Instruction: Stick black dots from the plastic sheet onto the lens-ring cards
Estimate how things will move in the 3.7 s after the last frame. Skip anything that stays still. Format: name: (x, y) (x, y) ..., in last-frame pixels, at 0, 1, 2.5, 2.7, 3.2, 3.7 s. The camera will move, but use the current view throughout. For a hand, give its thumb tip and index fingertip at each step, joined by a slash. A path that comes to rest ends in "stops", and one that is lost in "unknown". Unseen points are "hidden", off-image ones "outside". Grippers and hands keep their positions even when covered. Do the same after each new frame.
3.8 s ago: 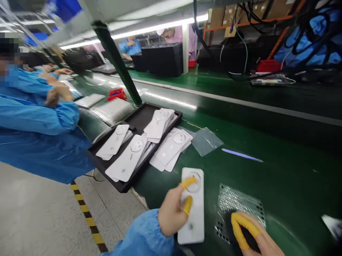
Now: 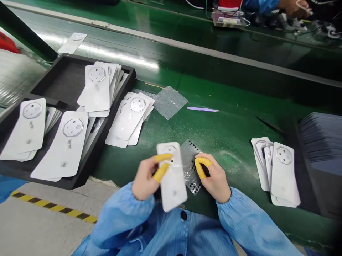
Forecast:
white lens-ring card: (172, 176) (186, 182) (194, 207) (193, 205) (190, 199) (187, 197)
clear plastic sheet with black dots: (191, 166) (196, 152) stops
left hand: (169, 164)/(171, 156) (184, 185)/(190, 174) (194, 201)/(197, 183) (195, 197)/(200, 182) (203, 189)/(202, 178) (202, 190)/(197, 181)
right hand: (199, 164)/(195, 162) (191, 189)/(187, 173) (197, 198)/(191, 177) (202, 199)/(190, 178) (207, 174)/(216, 158) (206, 181)/(215, 165)

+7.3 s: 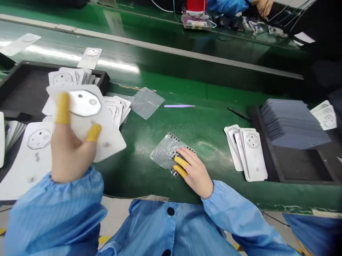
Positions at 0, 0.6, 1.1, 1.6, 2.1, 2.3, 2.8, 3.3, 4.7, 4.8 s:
white lens-ring card: (88, 122) (169, 172) (166, 166) (138, 156) (159, 173) (159, 172) (158, 174) stops
clear plastic sheet with black dots: (172, 153) (167, 154) (163, 150) (165, 151) (166, 136) (166, 136) (166, 136) (166, 136) (166, 147) (164, 145)
left hand: (102, 129)/(74, 101) (172, 165)/(176, 164) (168, 169)/(175, 161) (140, 154)/(142, 149) (163, 179)/(147, 148) (161, 180)/(151, 151) (163, 183)/(144, 152) (162, 165)/(156, 156) (165, 162)/(164, 161) (164, 163)/(165, 163)
right hand: (177, 168)/(174, 160) (189, 176)/(180, 165) (176, 165)/(167, 159) (179, 159)/(171, 157) (168, 169)/(156, 163) (169, 181)/(160, 163) (166, 181)/(157, 161) (165, 170)/(167, 149) (183, 156)/(171, 152) (171, 163)/(162, 160)

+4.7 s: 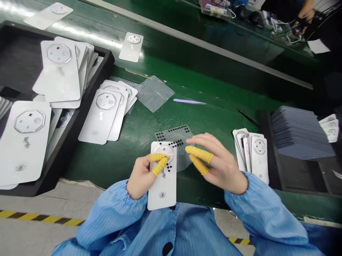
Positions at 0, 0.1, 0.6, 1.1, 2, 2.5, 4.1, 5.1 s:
white lens-ring card: (162, 176) (163, 175) (163, 179) (161, 178) (166, 175) (170, 175) (259, 161) hidden
left hand: (173, 161)/(171, 160) (173, 163)/(172, 162) (165, 168)/(172, 166) (165, 165)/(170, 164) (164, 179)/(164, 159) (170, 177)/(163, 151) (153, 155)/(159, 154) (152, 150)/(161, 153)
right hand: (194, 157)/(183, 152) (181, 163)/(172, 160) (171, 160)/(166, 161) (169, 158)/(165, 155) (174, 181)/(164, 170) (173, 182)/(164, 162) (251, 137)/(265, 121) unknown

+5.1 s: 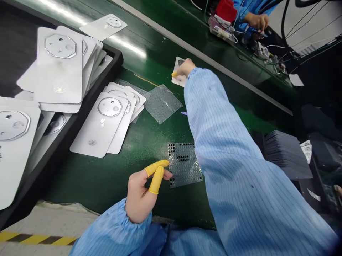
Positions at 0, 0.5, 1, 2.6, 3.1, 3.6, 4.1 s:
white lens-ring card: hidden hidden hidden (156, 180) (188, 194) (189, 197) (193, 203)
clear plastic sheet with black dots: (184, 164) (184, 164) (184, 163) (190, 183) (202, 165) stops
left hand: (162, 170)/(170, 173) (159, 169)/(165, 166) unknown

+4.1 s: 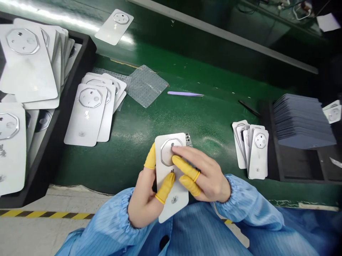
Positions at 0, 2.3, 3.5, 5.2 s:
white lens-ring card: (172, 176) hidden (147, 151) (112, 169)
purple tweezers: (185, 93) (182, 95) (156, 140) (188, 113)
right hand: (183, 184)/(172, 166) (184, 97)/(180, 92) (159, 146)/(151, 146) (153, 166)/(156, 140)

